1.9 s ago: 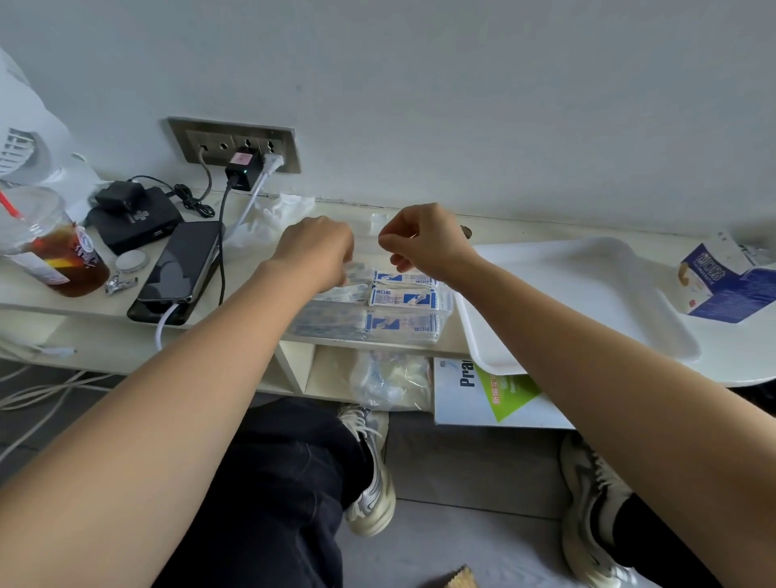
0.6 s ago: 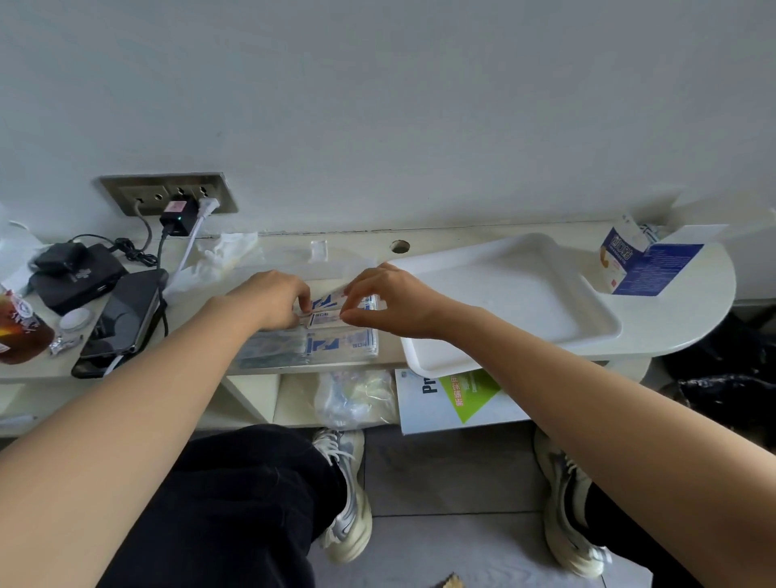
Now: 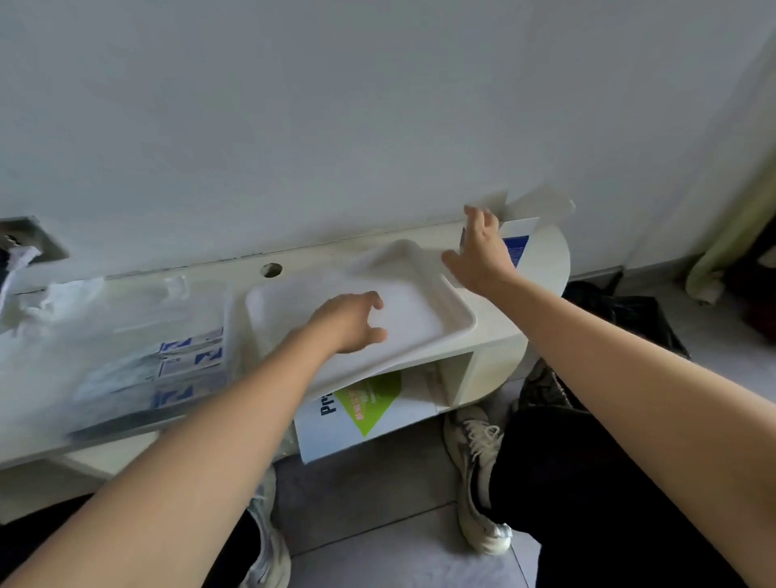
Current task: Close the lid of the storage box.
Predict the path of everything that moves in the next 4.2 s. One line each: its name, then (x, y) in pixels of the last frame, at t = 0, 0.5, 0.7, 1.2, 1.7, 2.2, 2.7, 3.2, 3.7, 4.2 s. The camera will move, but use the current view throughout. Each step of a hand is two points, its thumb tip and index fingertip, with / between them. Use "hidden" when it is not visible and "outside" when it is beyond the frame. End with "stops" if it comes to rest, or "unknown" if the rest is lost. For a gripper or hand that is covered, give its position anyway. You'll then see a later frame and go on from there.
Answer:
blue and white cardboard bandage carton: (507, 245) (459, 213) (396, 224) (329, 258) (330, 248) (347, 256) (323, 218) (309, 196) (346, 250) (460, 222)
small bunch of blue and white wrapped bandages: hidden hidden hidden hidden hidden hidden (332, 286) (298, 286) stops
left hand: (385, 332)/(380, 306) (380, 330)/(373, 309) (374, 317)/(346, 273) (327, 308)/(303, 257) (324, 265)/(283, 228) (358, 259)/(341, 216) (335, 217)/(289, 169) (319, 206)/(266, 153) (343, 302)/(313, 264) (387, 279)/(384, 265)
right hand: (448, 253)/(466, 211) (477, 218)/(464, 206) (421, 234)/(409, 234) (381, 254)/(368, 250) (391, 208)/(359, 259) (396, 267)/(383, 285) (373, 233)/(362, 243) (364, 213)/(357, 221) (371, 258)/(373, 261) (463, 236)/(469, 245)

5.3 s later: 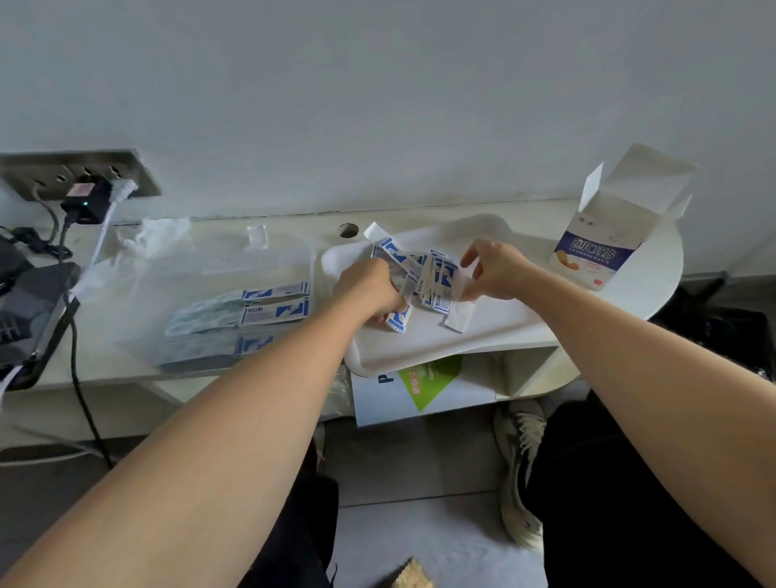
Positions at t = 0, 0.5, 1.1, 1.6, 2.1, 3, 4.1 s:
thick bunch of blue and white wrapped bandages: (436, 281) (428, 279) (436, 279) (440, 286) (436, 267) (438, 298) (298, 305)
left hand: (401, 306)/(391, 305) (405, 302)/(399, 308) (402, 303)/(400, 303) (401, 285)/(403, 290) (423, 288)/(425, 273) (416, 298)/(418, 294) (261, 312)/(271, 312)
right hand: (458, 297)/(463, 270) (436, 306)/(446, 297) (433, 296)/(440, 269) (446, 298)/(441, 290) (434, 287)/(437, 262) (459, 308)/(455, 304) (291, 298)/(282, 299)

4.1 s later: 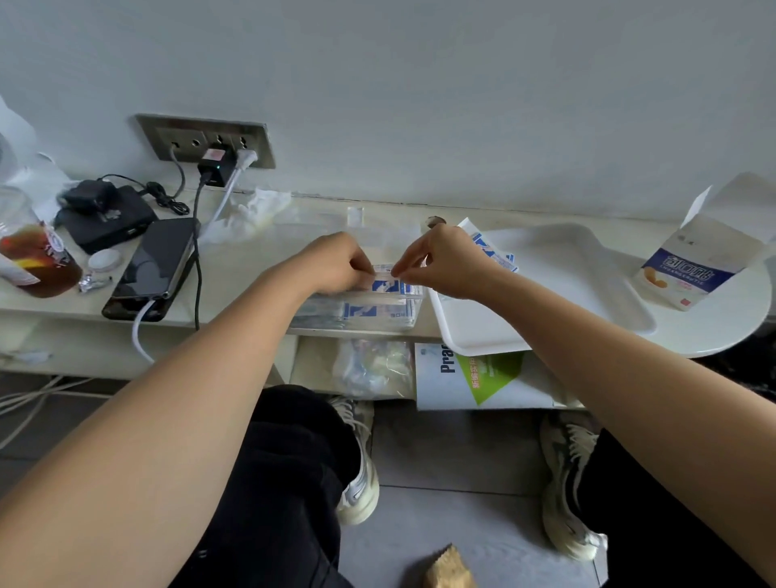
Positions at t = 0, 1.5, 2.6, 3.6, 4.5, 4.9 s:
thick bunch of blue and white wrapped bandages: (388, 284) (364, 278) stops
small bunch of blue and white wrapped bandages: (487, 249) (484, 252) (575, 252) (552, 293) (581, 269) (582, 256)
left hand: (371, 282)/(378, 284) (464, 246)/(464, 247) (498, 298)/(506, 275) (536, 277)/(533, 278) (498, 286)/(531, 286) (476, 281)/(499, 287)
right hand: (404, 272)/(393, 272) (493, 266)/(497, 261) (581, 262)/(575, 264) (569, 301)/(564, 300) (594, 284)/(593, 291) (587, 275)/(582, 278)

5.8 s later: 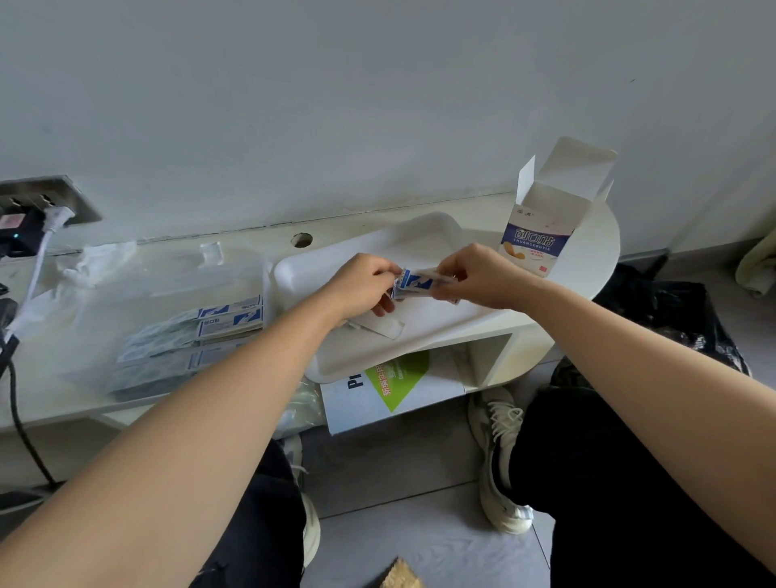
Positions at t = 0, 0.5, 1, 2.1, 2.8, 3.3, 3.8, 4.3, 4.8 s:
small bunch of blue and white wrapped bandages: (415, 282) (432, 298) (431, 292) (233, 319) stops
bunch of pale translucent wrapped bandages: (378, 325) (378, 325) (378, 325) (378, 325) (378, 325) (373, 303) (380, 304) (369, 310) (367, 307)
left hand: (387, 272)/(404, 282) (415, 303)/(412, 291) (417, 288)/(417, 286) (214, 336)/(210, 334) (319, 282)/(334, 284) (352, 318)/(349, 292) (351, 326)/(354, 301) (357, 329)/(354, 300) (323, 311)/(339, 290)
right hand: (434, 291)/(430, 294) (445, 305)/(448, 294) (451, 300)/(449, 299) (249, 301)/(236, 303) (363, 321)/(360, 280) (387, 316)/(382, 281) (391, 312)/(403, 301) (381, 302)/(373, 300) (373, 315)/(375, 297)

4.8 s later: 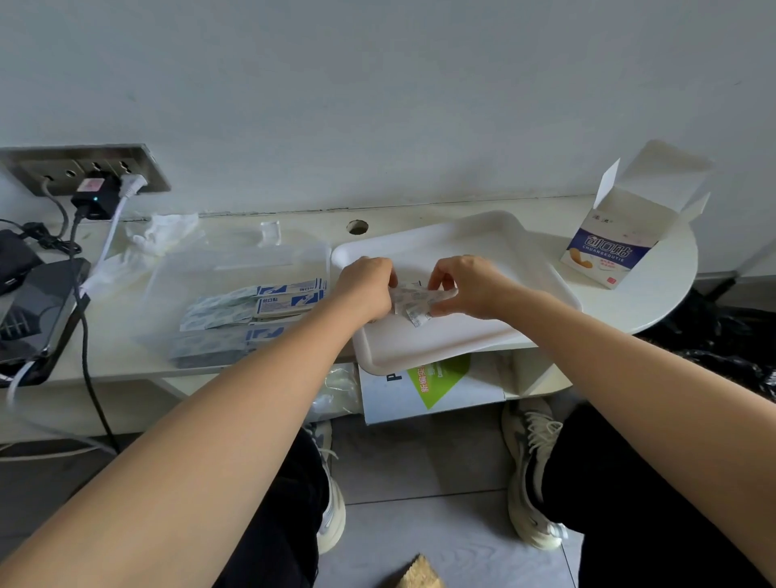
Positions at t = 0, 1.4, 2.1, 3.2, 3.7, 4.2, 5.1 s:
bunch of pale translucent wrapped bandages: (416, 301) (462, 304) (463, 305) (354, 255) (215, 290) (197, 313) (213, 314)
left hand: (378, 301)/(394, 281) (457, 302)/(457, 294) (453, 310)/(447, 297) (316, 236)/(326, 253) (145, 259)/(159, 262) (143, 282)/(147, 263) (200, 313)/(215, 309)
right hand: (428, 310)/(431, 291) (464, 312)/(468, 295) (469, 316)/(478, 304) (379, 249)/(375, 240) (257, 275)/(248, 273) (234, 298)/(227, 299) (241, 268)/(226, 273)

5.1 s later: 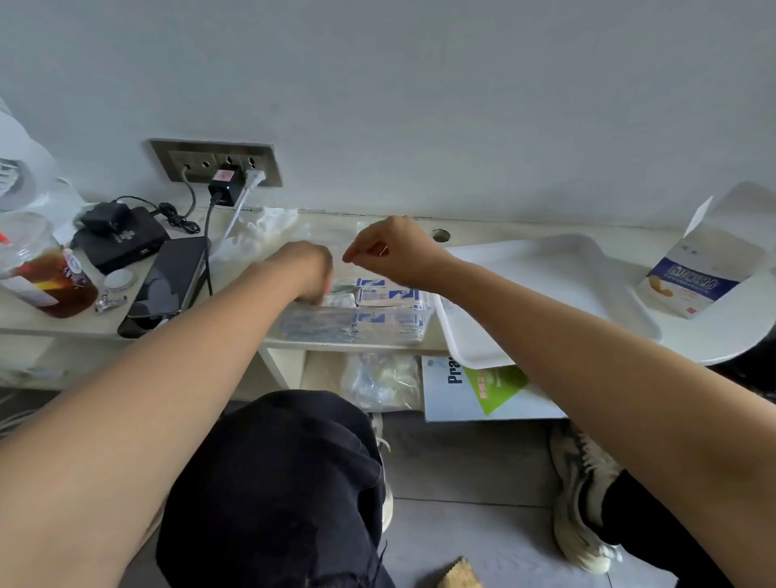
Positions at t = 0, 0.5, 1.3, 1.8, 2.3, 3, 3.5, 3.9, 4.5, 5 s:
pale translucent wrapped bandage: hidden hidden hidden (513, 292) (510, 299) (524, 303) (527, 307) (434, 249) (317, 293) hidden
single blue and white wrapped bandage: (482, 299) (482, 299) (495, 307) (534, 284) (551, 281) (554, 319) (554, 319) (554, 319) (554, 319) hidden
left hand: (313, 294)/(324, 292) (460, 253)/(468, 256) (454, 277)/(469, 278) (514, 277)/(510, 274) (494, 285)/(505, 282) (510, 290)/(521, 288) (508, 294)/(516, 297) (406, 232)/(404, 244) (275, 272)/(276, 254) (375, 256)/(369, 256)
right hand: (363, 258)/(348, 261) (474, 313)/(470, 282) (474, 312)/(478, 299) (511, 297)/(511, 292) (535, 292)/(534, 288) (538, 310)/(535, 305) (545, 306)/(543, 304) (459, 246)/(455, 239) (347, 302)/(340, 299) (450, 241)/(443, 244)

